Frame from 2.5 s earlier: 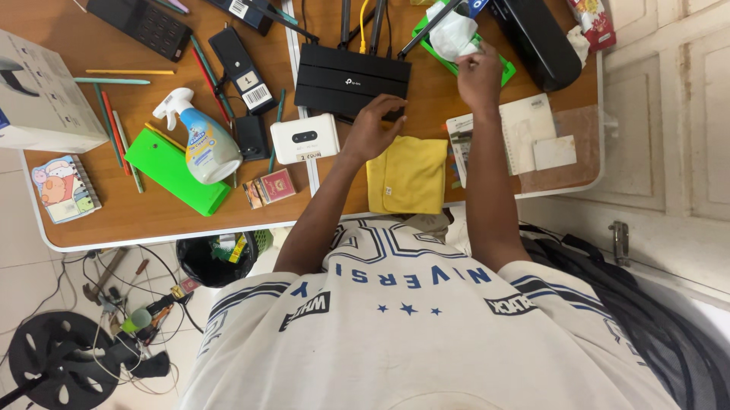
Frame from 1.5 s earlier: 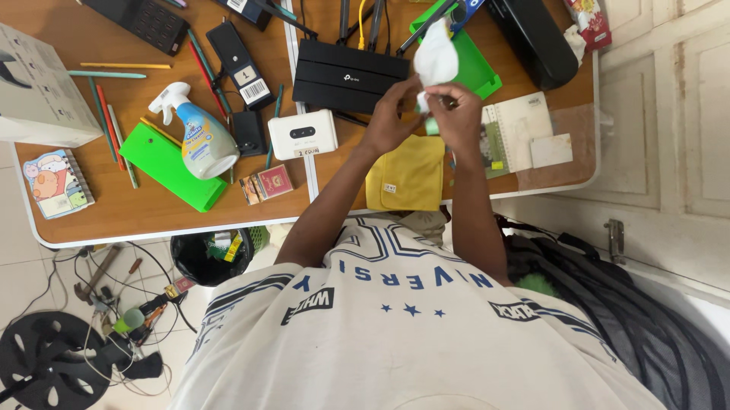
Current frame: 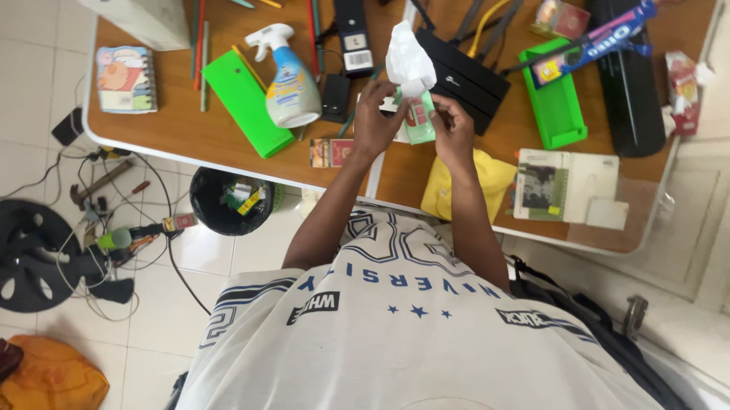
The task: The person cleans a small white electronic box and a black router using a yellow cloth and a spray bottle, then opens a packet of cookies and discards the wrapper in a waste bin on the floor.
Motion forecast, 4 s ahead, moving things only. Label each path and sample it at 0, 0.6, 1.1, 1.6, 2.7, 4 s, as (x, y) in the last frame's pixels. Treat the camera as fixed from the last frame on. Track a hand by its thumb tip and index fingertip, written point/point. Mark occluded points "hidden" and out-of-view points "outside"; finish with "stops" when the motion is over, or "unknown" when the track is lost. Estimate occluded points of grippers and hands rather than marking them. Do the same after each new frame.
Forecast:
crumpled white tissue with green wrapper: (411, 73) (395, 72) (371, 79) (314, 105) (240, 195) (254, 191)
left hand: (409, 102)/(399, 88) (372, 122)/(365, 110) (352, 136)/(347, 121) (286, 165)/(275, 153) (223, 225)/(216, 225) (192, 212)/(181, 202)
right hand: (431, 112)/(430, 98) (398, 120)/(400, 102) (377, 138)/(368, 109) (309, 160)/(299, 133) (232, 219)/(212, 209) (232, 209)/(217, 200)

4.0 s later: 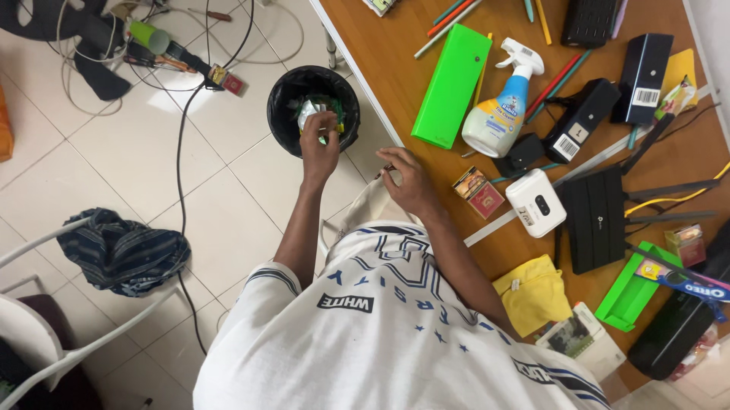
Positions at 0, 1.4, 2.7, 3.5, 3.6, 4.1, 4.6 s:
left hand: (331, 130)/(334, 115) (499, 41)/(505, 36) outside outside outside outside outside
right hand: (382, 172)/(378, 153) (511, 95)/(528, 64) outside outside outside outside outside

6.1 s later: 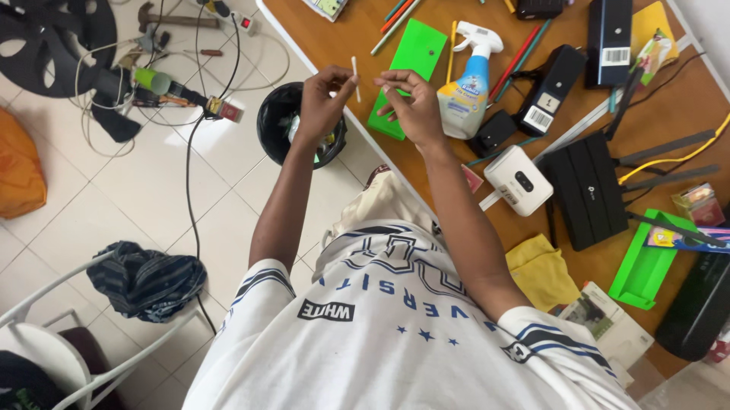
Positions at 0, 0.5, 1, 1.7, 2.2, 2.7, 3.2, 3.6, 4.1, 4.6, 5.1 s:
white cotton swab: (356, 79) (299, 105) hidden hidden hidden hidden hidden hidden hidden hidden hidden
left hand: (356, 80)/(355, 83) (300, 108)/(300, 110) (281, 116)/(278, 114) (324, 82)/(323, 78) (394, 95)/(393, 91) (482, 130)/(483, 124) (540, 138)/(543, 131) (560, 132)/(565, 124) (567, 143)/(575, 135) (589, 195)/(599, 186) (591, 275)/(604, 267)
right hand: (387, 87)/(385, 77) (356, 109)/(355, 100) (354, 120)/(353, 111) (369, 119)/(370, 111) (418, 129)/(418, 119) (479, 146)/(478, 136) (535, 142)/(536, 133) (541, 136)/(545, 127) (547, 151)/(556, 139) (584, 196)/(597, 187) (622, 312)/(641, 309)

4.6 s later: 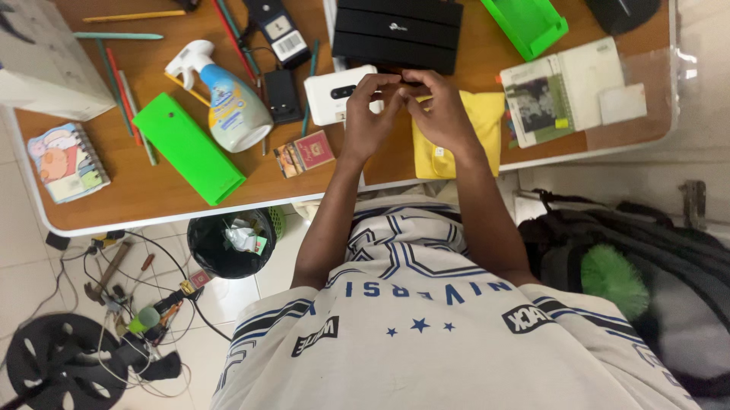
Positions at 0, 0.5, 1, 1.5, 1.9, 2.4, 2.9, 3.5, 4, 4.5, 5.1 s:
clear plastic bag with white label: (625, 102) (625, 102) (617, 120) (593, 114) (548, 105) (515, 90) (472, 49) (413, 61) (366, 60) (265, 107) (219, 219)
left hand: (402, 93)/(399, 79) (484, 132)/(485, 113) (535, 150)/(538, 137) (537, 131)/(533, 119) (522, 113)/(523, 111) (497, 95)/(497, 48) (449, 85)/(436, 44) (367, 101)/(363, 88) (335, 132)/(323, 115) (233, 201)/(217, 191) (213, 290)/(190, 291)
right hand: (404, 95)/(404, 75) (547, 117)/(554, 98) (581, 148)/(603, 138) (560, 140)/(567, 143) (544, 132)/(547, 125) (573, 117)/(596, 95) (538, 95)/(534, 88) (466, 107)/(465, 83) (398, 126)/(392, 90) (308, 147)/(278, 120) (228, 249)/(194, 243)

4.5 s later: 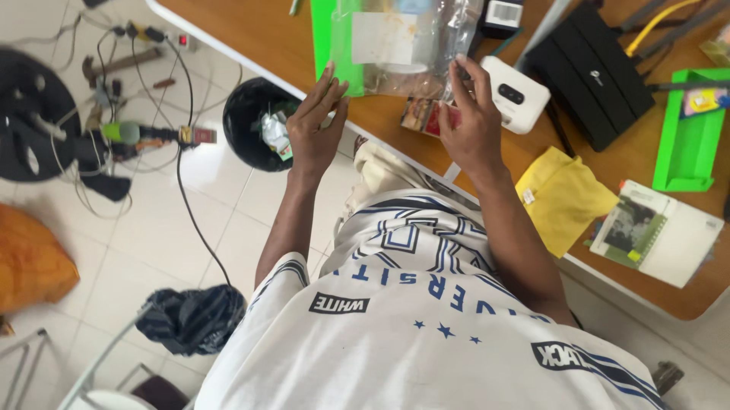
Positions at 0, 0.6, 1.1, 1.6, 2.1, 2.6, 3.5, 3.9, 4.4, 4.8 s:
clear plastic bag with white label: (397, 40) (262, 107) (239, 127) (259, 136) stops
left hand: (346, 100)/(343, 81) (251, 164)/(233, 151) (238, 170)/(217, 161) (258, 161)/(241, 153) (248, 143)/(230, 130) (259, 112)/(241, 93) (336, 66)/(339, 43) (418, 37)/outside (511, 49)/(518, 13) (586, 77)/(595, 36)
right hand: (443, 103)/(450, 60) (297, 138)/(276, 111) (263, 156)/(247, 125) (261, 164)/(246, 135) (262, 155)/(249, 125) (272, 130)/(253, 98) (342, 88)/(337, 56) (416, 64)/(416, 24) (524, 63)/(543, 32) (590, 96)/(616, 76)

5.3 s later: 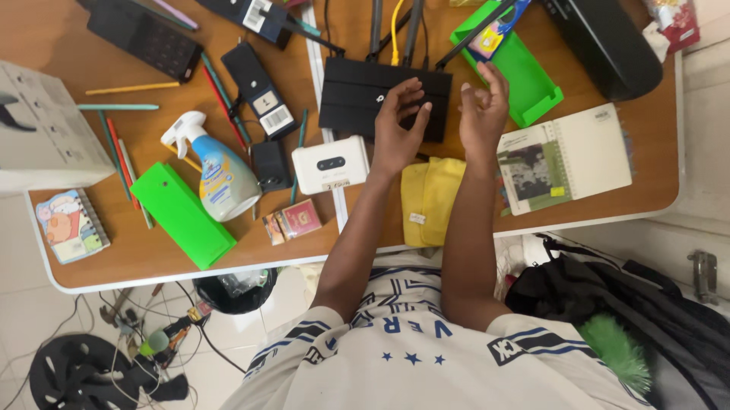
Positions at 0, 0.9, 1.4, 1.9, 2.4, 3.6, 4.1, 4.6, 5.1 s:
blue and pink Oreo packet: (497, 28) (497, 28) (507, 24) (455, 51) (419, 100) (398, 124) (370, 145) (329, 170) (300, 186)
left hand: (428, 107)/(416, 80) (440, 102)/(432, 76) (438, 100)/(431, 75) (427, 104)/(419, 78) (411, 109)/(407, 88) (393, 164)/(387, 139) (345, 174)/(353, 159) (294, 199)/(291, 190) (276, 217)/(275, 213)
right hand: (467, 84)/(478, 63) (461, 79)/(477, 56) (480, 78)/(499, 50) (456, 132)/(461, 107) (453, 149)/(455, 143) (426, 154)/(427, 139) (393, 172)/(389, 161) (359, 180)/(353, 166) (335, 189)/(321, 181)

